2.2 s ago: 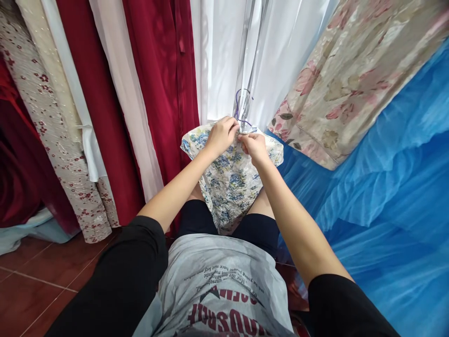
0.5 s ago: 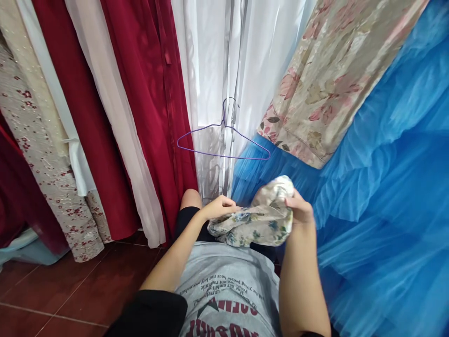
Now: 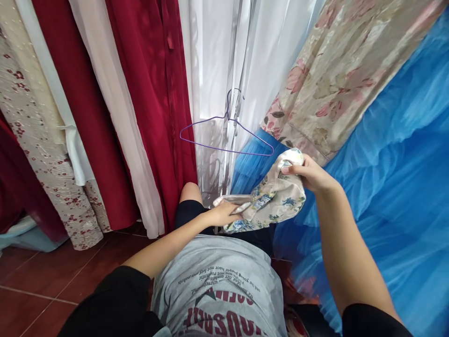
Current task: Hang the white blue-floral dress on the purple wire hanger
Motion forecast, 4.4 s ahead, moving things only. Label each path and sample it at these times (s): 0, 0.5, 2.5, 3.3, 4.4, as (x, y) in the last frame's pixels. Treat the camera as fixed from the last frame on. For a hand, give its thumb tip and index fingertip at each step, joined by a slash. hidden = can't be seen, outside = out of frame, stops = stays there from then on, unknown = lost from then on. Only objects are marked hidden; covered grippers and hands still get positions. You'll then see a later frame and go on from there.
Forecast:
white blue-floral dress: (272, 198) (234, 177) (226, 170) stops
purple wire hanger: (227, 132) (227, 132) (258, 113) (244, 116) (244, 116)
left hand: (241, 220)/(241, 210) (212, 167)/(202, 174) unknown

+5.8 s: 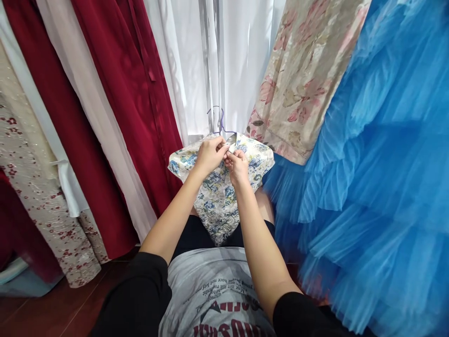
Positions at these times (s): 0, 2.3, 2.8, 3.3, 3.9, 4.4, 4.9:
white blue-floral dress: (219, 189) (230, 219) (247, 219) (219, 191) (214, 189) (226, 185) (223, 185)
left hand: (228, 145)/(227, 150) (231, 194)/(239, 189) unknown
right hand: (227, 154)/(236, 157) (231, 204)/(229, 198) (260, 198)/(257, 198) (241, 162)/(239, 155) (240, 172)/(234, 169) (259, 149)/(259, 149) (263, 144)/(260, 156)

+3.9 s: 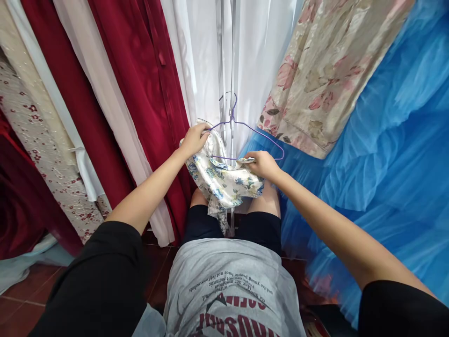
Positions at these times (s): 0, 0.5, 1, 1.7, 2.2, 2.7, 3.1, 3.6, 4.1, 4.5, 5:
white blue-floral dress: (223, 180) (236, 176) (232, 176) hidden hidden (218, 178) stops
purple wire hanger: (236, 136) (236, 136) (236, 136) hidden hidden (219, 131) stops
left hand: (207, 135)/(210, 133) (201, 131)/(198, 128) (190, 143)/(188, 149) unknown
right hand: (251, 163)/(244, 160) (274, 139)/(274, 139) (278, 133)/(274, 146) (263, 235)/(233, 196) (247, 186)/(238, 191) (228, 194)/(232, 192) (225, 190)/(226, 195) (229, 189)/(229, 194) (220, 132)/(224, 134) (225, 141)/(227, 145) (224, 162)/(225, 168)

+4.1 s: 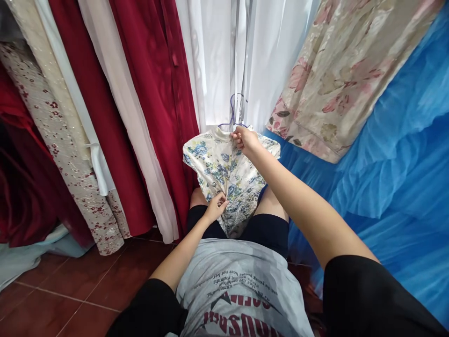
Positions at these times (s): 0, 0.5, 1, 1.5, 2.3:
white blue-floral dress: (228, 176) (231, 178) (228, 176) (236, 181) (262, 184)
left hand: (231, 202)/(227, 204) (230, 134)/(231, 136) (206, 120)/(207, 126) (204, 164)/(203, 165) (235, 190)/(226, 193)
right hand: (231, 132)/(234, 135) (235, 141)/(238, 145) (233, 162)/(234, 168) (236, 186)/(237, 187) (288, 143)/(292, 146)

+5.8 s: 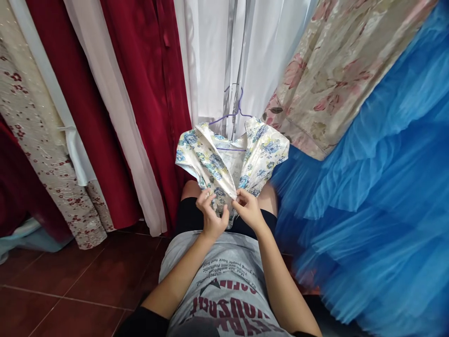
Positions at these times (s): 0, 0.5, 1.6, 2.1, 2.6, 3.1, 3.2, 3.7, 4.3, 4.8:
white blue-floral dress: (232, 170) (234, 169) (230, 157) (232, 167) (229, 160) (248, 171) (249, 173) (250, 179) (254, 204) (263, 165)
left hand: (225, 206)/(215, 194) (233, 208)/(233, 208) (233, 217)/(235, 217) (238, 124)/(239, 124) (173, 111)/(178, 121) (217, 165)/(219, 168) (225, 161)/(227, 165) (259, 159)/(259, 169) (232, 196)/(223, 196) (236, 172)/(233, 173)
right hand: (234, 201)/(234, 201) (235, 196)/(241, 190) (253, 113)/(238, 119) (243, 123)/(241, 133) (237, 155)/(236, 165) (268, 171)/(266, 175) (269, 175)/(268, 180) (246, 189)/(247, 181) (270, 191)/(277, 197) (297, 129)/(296, 133)

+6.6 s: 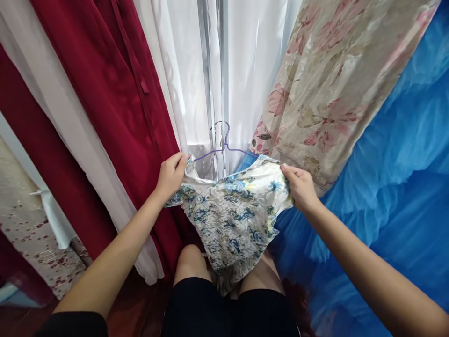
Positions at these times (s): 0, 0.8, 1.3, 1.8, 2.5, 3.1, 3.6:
white blue-floral dress: (230, 215) hidden hidden hidden (215, 220) (222, 208) (222, 207)
purple wire hanger: (226, 155) hidden hidden (215, 170) stops
right hand: (280, 166)/(279, 177) (273, 268)/(263, 255) (259, 265)/(250, 270) (232, 241)/(229, 251) (236, 228)/(235, 242) (231, 231)/(231, 245) (232, 235)/(235, 234)

